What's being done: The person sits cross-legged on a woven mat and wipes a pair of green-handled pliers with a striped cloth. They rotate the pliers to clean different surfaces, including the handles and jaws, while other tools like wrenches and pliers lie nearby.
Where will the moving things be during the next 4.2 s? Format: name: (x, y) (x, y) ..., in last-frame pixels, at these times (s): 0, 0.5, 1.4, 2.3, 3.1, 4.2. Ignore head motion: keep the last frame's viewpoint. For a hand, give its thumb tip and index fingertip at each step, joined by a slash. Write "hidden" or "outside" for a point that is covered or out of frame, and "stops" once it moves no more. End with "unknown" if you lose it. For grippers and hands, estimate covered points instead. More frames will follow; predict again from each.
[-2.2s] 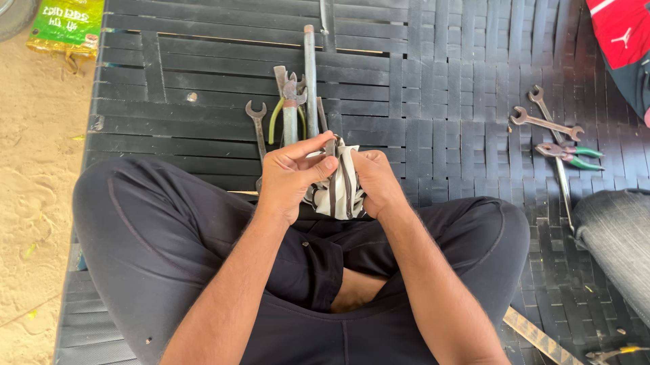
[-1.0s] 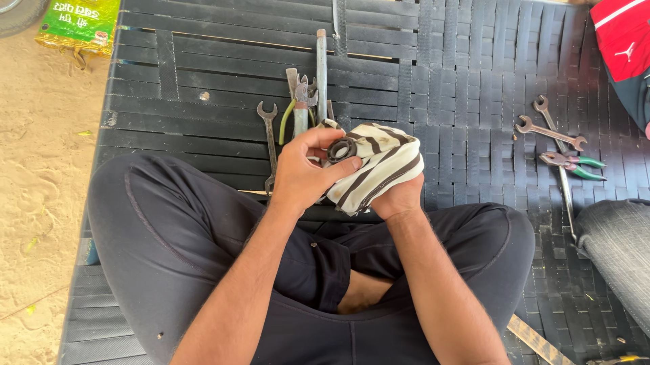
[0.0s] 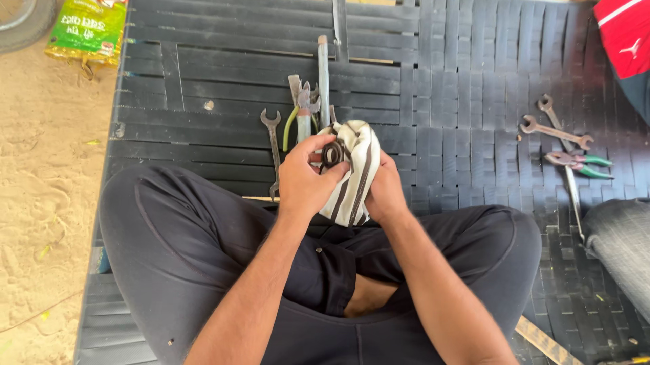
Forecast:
small metal bearing ring: (332, 154) (326, 142) (332, 143) (328, 142) hidden (331, 143)
left hand: (346, 165)/(332, 139) (336, 146)/(327, 133) stops
right hand: (359, 156)/(352, 143) (343, 163)/(341, 147) (348, 158)/(347, 143) (346, 160)/(342, 144) (347, 161)/(357, 135) (340, 167)/(353, 144)

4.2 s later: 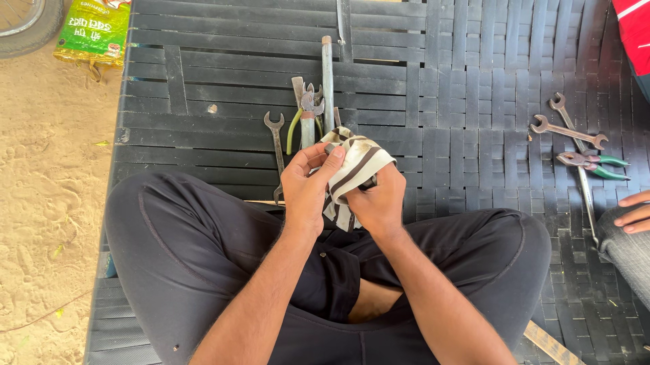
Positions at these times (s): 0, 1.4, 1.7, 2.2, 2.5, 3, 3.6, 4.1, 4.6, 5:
small metal bearing ring: (332, 149) hidden hidden (328, 162) (330, 147) (328, 155) (335, 145) (323, 147) stops
left hand: (338, 152)/(332, 144) (335, 147)/(333, 151) (349, 154)/(339, 161) (322, 151)/(324, 137) (331, 150)/(327, 142) (327, 154)/(326, 153) (338, 156)/(333, 137) (329, 149)/(326, 146) stops
right hand: (342, 174)/(355, 150) (346, 173)/(362, 153) (361, 166)/(370, 148) (353, 169)/(365, 149) (350, 167)/(359, 149) (343, 174)/(352, 152) (348, 171)/(348, 156) (341, 186)/(337, 171) (339, 181)/(340, 165) (336, 182)/(342, 161)

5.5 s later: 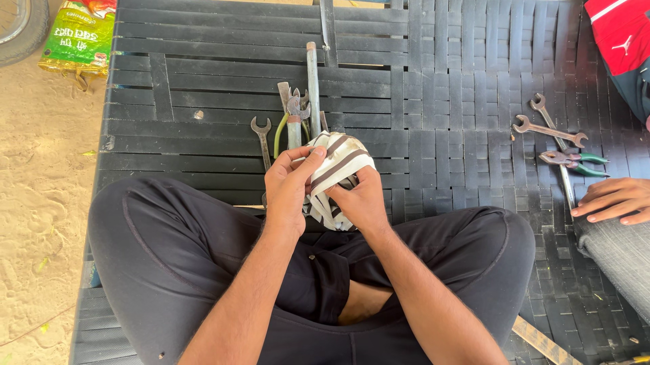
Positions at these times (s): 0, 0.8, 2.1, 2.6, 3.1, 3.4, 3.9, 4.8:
white cloth with dark stripes: (337, 172) (337, 168) (336, 166) (337, 190) (328, 188) (336, 187) (329, 198) (329, 200)
left hand: (319, 152)/(316, 150) (319, 149)/(314, 146) (319, 154)/(313, 141) (329, 163)/(319, 134) (317, 155)/(309, 138) (315, 151)/(303, 134) (322, 156)/(310, 135) (322, 154)/(321, 147)
right hand: (324, 180)/(327, 163) (320, 176)/(327, 161) (317, 183)/(317, 177) (342, 168)/(339, 179) (322, 176)/(326, 174) (341, 162)/(346, 156) (327, 175)/(325, 157) (324, 172)/(328, 163)

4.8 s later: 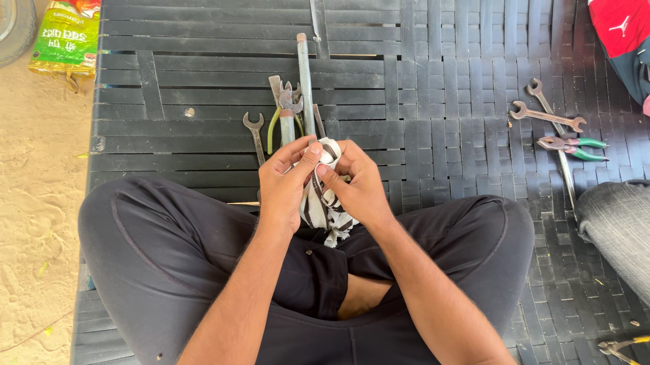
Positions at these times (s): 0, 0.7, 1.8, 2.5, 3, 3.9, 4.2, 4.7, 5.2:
left hand: (315, 147)/(314, 140) (308, 141)/(305, 129) (316, 148)/(313, 137) (315, 147)/(314, 136) (305, 143)/(301, 132) (300, 146)/(310, 139) (306, 151)/(305, 137) (313, 151)/(305, 137) (314, 148)/(300, 132)

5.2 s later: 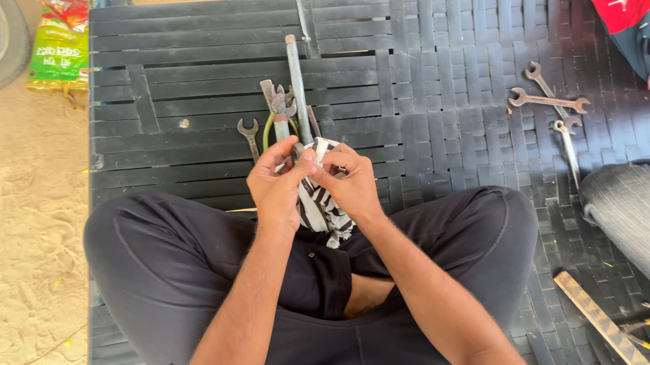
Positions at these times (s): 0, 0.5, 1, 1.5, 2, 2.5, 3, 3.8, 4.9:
white cloth with dark stripes: (323, 198) (322, 195) (321, 199) (333, 187) (339, 185) (342, 185) (318, 191) (314, 183) (324, 179)
green-handled pliers: (562, 134) (562, 134) (562, 134) (562, 134) (451, 132) (405, 148) (331, 184) (312, 202) (300, 215)
left hand: (310, 154)/(295, 139) (297, 147)/(294, 145) (304, 155)/(292, 142) (353, 163)/(342, 139) (369, 166)/(362, 158) (319, 144)/(331, 153) (304, 157)/(305, 134) (284, 147)/(287, 137) (271, 141)/(283, 151)
right hand: (313, 169)/(317, 167) (316, 161)/(305, 154) (298, 177)/(294, 166) (360, 138)/(350, 154) (427, 166)/(447, 117) (392, 144)/(406, 141) (346, 170)/(323, 157) (318, 184)/(312, 180) (302, 196)/(308, 203)

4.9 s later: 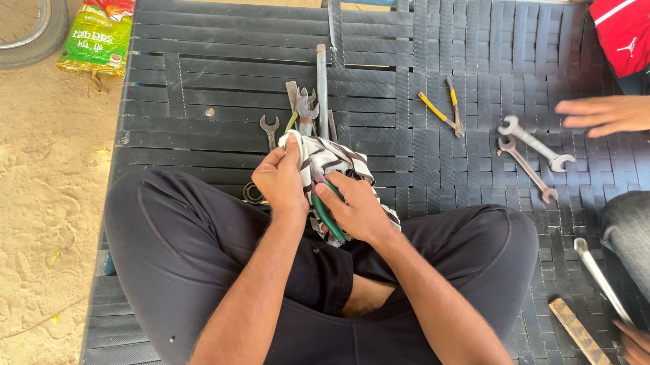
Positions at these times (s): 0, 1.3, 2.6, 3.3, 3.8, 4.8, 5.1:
white cloth with dark stripes: (335, 177) (330, 172) (323, 171) (329, 195) (335, 202) (315, 181) (327, 193)
green-handled pliers: (324, 193) (328, 197) (320, 189) (349, 156) (357, 162) (354, 185) (350, 191)
left hand: (290, 136)/(300, 147) (302, 140)/(299, 130) (278, 136)/(285, 133) (294, 140)/(298, 140) (314, 155)/(318, 154) (287, 147)/(305, 138) (328, 164)/(333, 154)
right hand: (317, 187)/(321, 195) (323, 188)/(329, 197) (318, 192)/(320, 195) (375, 155)/(382, 139) (377, 152)/(380, 124) (388, 140)/(349, 150) (378, 143)/(344, 163)

